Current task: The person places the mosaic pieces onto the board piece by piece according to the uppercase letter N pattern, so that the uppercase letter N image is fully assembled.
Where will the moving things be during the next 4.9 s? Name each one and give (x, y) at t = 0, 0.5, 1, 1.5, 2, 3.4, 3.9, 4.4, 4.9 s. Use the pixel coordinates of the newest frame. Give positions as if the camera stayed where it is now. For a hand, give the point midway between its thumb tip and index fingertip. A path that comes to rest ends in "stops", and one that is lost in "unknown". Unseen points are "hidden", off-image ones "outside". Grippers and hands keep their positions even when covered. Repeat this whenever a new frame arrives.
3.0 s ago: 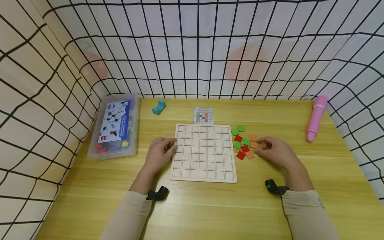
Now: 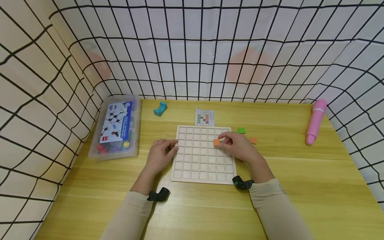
orange square tile: (253, 141) (253, 141) (253, 141) (253, 140) (254, 140) (253, 140) (248, 138) (235, 142) (221, 148)
right hand: (220, 142) (216, 143) (217, 144) (239, 140) (252, 139) (257, 141) (252, 139) (239, 144) (225, 149)

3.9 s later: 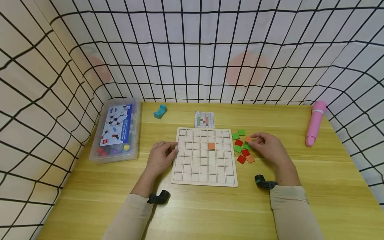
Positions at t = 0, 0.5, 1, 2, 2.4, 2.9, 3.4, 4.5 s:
orange square tile: (248, 139) (235, 143) (221, 150) (212, 153) stops
right hand: (252, 140) (239, 145) (225, 151) (216, 153) (219, 152) (237, 153) (250, 158) (256, 157)

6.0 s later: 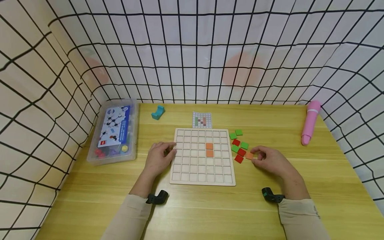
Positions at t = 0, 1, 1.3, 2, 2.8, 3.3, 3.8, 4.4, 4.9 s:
orange square tile: (250, 156) (244, 154) (236, 156) (215, 161) (210, 161) stops
right hand: (253, 157) (249, 156) (240, 158) (220, 162) (215, 162) (223, 159) (242, 155) (241, 159) (243, 158)

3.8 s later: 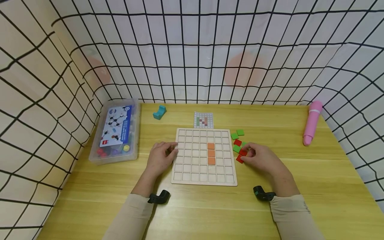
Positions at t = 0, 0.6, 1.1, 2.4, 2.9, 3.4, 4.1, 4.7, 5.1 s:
red square tile: (240, 159) (241, 158) (241, 158) (242, 157) (233, 158) (224, 163) (217, 169) (213, 169) (212, 169)
right hand: (243, 155) (242, 159) (244, 159) (246, 158) (238, 160) (230, 165) (222, 171) (219, 171) (217, 171)

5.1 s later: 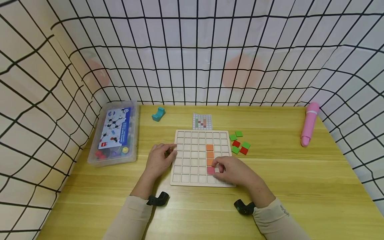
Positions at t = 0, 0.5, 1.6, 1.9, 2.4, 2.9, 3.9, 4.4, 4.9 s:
right hand: (215, 172) (216, 172) (247, 151) (247, 151) (247, 153) (247, 155) (248, 155) (248, 154) (244, 154)

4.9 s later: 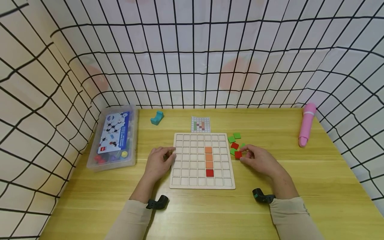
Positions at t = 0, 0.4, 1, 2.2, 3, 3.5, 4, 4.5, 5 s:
red square tile: (238, 155) (230, 157) (216, 162) (201, 164) stops
right hand: (242, 155) (234, 158) (220, 163) (205, 165) (226, 147) (237, 145) stops

